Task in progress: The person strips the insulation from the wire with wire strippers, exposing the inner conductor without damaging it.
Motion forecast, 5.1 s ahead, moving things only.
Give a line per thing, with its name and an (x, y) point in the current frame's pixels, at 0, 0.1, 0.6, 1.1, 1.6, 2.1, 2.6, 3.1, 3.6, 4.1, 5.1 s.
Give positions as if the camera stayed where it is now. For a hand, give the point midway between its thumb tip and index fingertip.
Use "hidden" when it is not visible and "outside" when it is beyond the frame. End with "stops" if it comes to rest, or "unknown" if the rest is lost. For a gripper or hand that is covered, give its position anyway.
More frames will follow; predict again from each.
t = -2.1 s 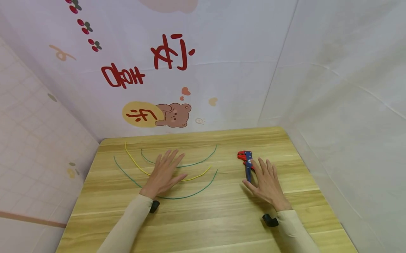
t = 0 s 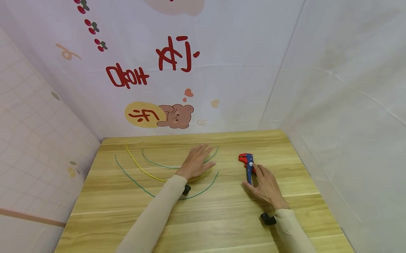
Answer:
short green wire: (177, 168) (177, 168) (177, 168) (177, 168) (177, 168) (181, 167) (182, 167) (181, 167) (185, 167) (187, 165) (184, 168)

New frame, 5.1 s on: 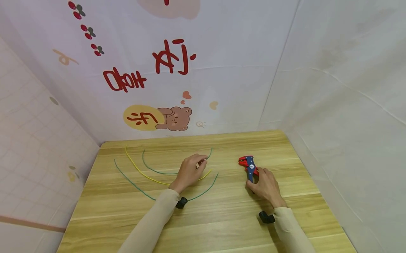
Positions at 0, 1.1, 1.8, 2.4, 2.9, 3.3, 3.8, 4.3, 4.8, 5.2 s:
short green wire: (174, 174) (166, 177) (165, 177) (163, 179) (163, 179) (162, 178) (162, 178) stops
left hand: (208, 161) (198, 166) (197, 168) (195, 170) (194, 170) (194, 169) (193, 168) stops
right hand: (254, 176) (254, 176) (254, 176) (251, 177) (247, 177) (246, 176) (244, 175) (241, 175) (239, 173) (237, 172)

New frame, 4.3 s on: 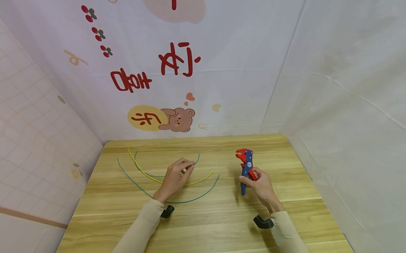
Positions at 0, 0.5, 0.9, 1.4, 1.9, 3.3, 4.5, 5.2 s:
short green wire: (164, 176) (163, 175) (165, 174) (168, 172) (169, 171) (168, 169) (166, 164) (165, 162)
red and blue wire stripper: (248, 166) (247, 166) (246, 165) (245, 165) (243, 165) (234, 166) (227, 168) (226, 169)
right hand: (242, 176) (240, 174) (239, 173) (237, 171) (235, 171) (233, 169) (226, 172) (225, 173)

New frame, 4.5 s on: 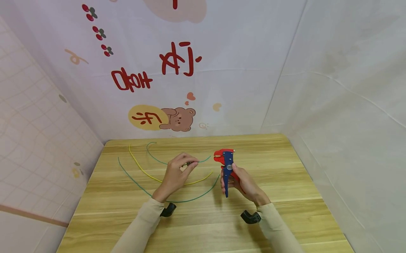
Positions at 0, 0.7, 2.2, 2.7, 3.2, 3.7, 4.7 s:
right hand: (227, 172) (225, 173) (225, 176) (225, 176) (225, 176) (225, 177) (220, 186)

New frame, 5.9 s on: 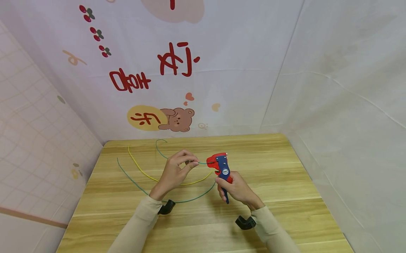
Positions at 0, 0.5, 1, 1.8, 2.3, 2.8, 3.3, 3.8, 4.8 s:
red and blue wire stripper: (224, 172) (224, 172) (225, 171) (224, 171) (224, 171) (225, 169) (225, 170) (225, 170) (235, 168)
right hand: (216, 186) (217, 186) (217, 185) (216, 185) (217, 185) (218, 184) (218, 184) (218, 185) (227, 182)

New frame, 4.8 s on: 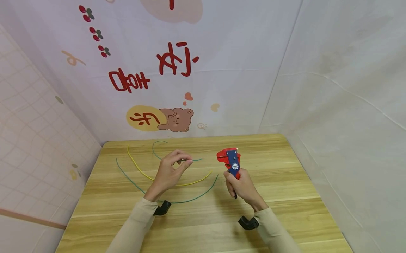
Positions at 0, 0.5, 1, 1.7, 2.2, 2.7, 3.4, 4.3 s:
short green wire: (161, 160) (160, 160) (160, 161) (158, 161) (159, 162) (159, 161) (162, 166) (166, 166)
red and blue wire stripper: (234, 167) (238, 168) (241, 169) (243, 168) (243, 168) (243, 168) (244, 169) (248, 171)
right hand: (227, 181) (231, 182) (233, 182) (234, 181) (233, 179) (231, 179) (233, 179) (237, 180)

